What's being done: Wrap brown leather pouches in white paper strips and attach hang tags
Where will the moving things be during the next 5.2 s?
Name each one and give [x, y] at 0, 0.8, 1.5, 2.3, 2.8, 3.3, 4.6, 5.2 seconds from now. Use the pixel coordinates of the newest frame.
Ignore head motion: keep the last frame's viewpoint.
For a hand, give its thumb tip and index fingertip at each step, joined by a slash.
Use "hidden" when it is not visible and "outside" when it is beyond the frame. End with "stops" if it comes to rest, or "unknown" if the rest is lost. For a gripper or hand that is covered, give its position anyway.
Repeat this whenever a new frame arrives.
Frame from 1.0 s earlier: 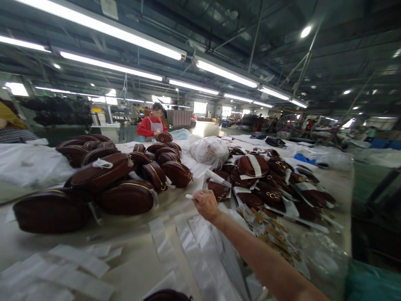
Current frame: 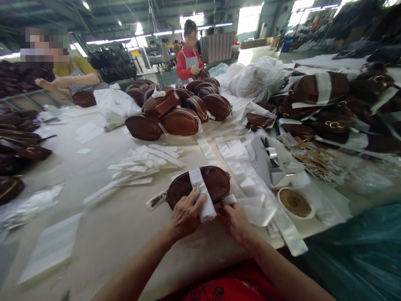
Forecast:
long white paper strip: [227, 201] [228, 198] [180, 223] stops
right hand: [220, 202]/[221, 201] [222, 206]/[221, 209] [222, 225]/[213, 228] [221, 225]/[212, 230] unknown

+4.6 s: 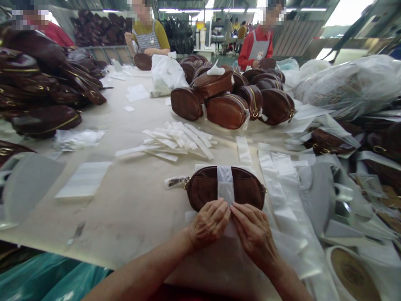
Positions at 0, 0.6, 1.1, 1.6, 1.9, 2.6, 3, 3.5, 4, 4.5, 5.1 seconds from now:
white paper wrapping band: [226, 191] [225, 190] [226, 195] [227, 209] [227, 212] [225, 192] [226, 188] [225, 184] [225, 183] [226, 182] [228, 186]
left hand: [225, 221]/[232, 211] [230, 218]/[231, 210] [227, 216]/[231, 209] [228, 217]/[231, 210] [228, 217]/[230, 211] [222, 226]/[227, 220] [221, 223]/[222, 222] [228, 213]/[227, 209] [234, 216]/[230, 202] [231, 211]/[230, 197] [231, 212]/[231, 200]
right hand: [238, 219]/[228, 206] [236, 219]/[228, 208] [257, 263]/[237, 247] [242, 263]/[225, 258] [241, 271]/[224, 269] [234, 198]/[227, 202] [229, 193]/[226, 198] [225, 190]/[228, 198] [227, 184]/[227, 189] [228, 184]/[229, 190] [347, 210]/[349, 210]

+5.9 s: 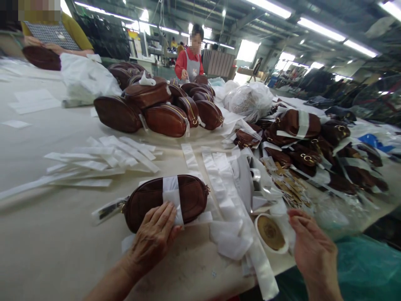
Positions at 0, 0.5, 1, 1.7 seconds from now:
white paper wrapping band: [172, 196] [168, 198] [161, 198] [162, 197]
piece of clear tape: [281, 211] [273, 221] [178, 214] [173, 186]
right hand: [284, 214]/[283, 215] [275, 224]/[276, 228] [184, 204]/[191, 212] [172, 185]/[171, 178]

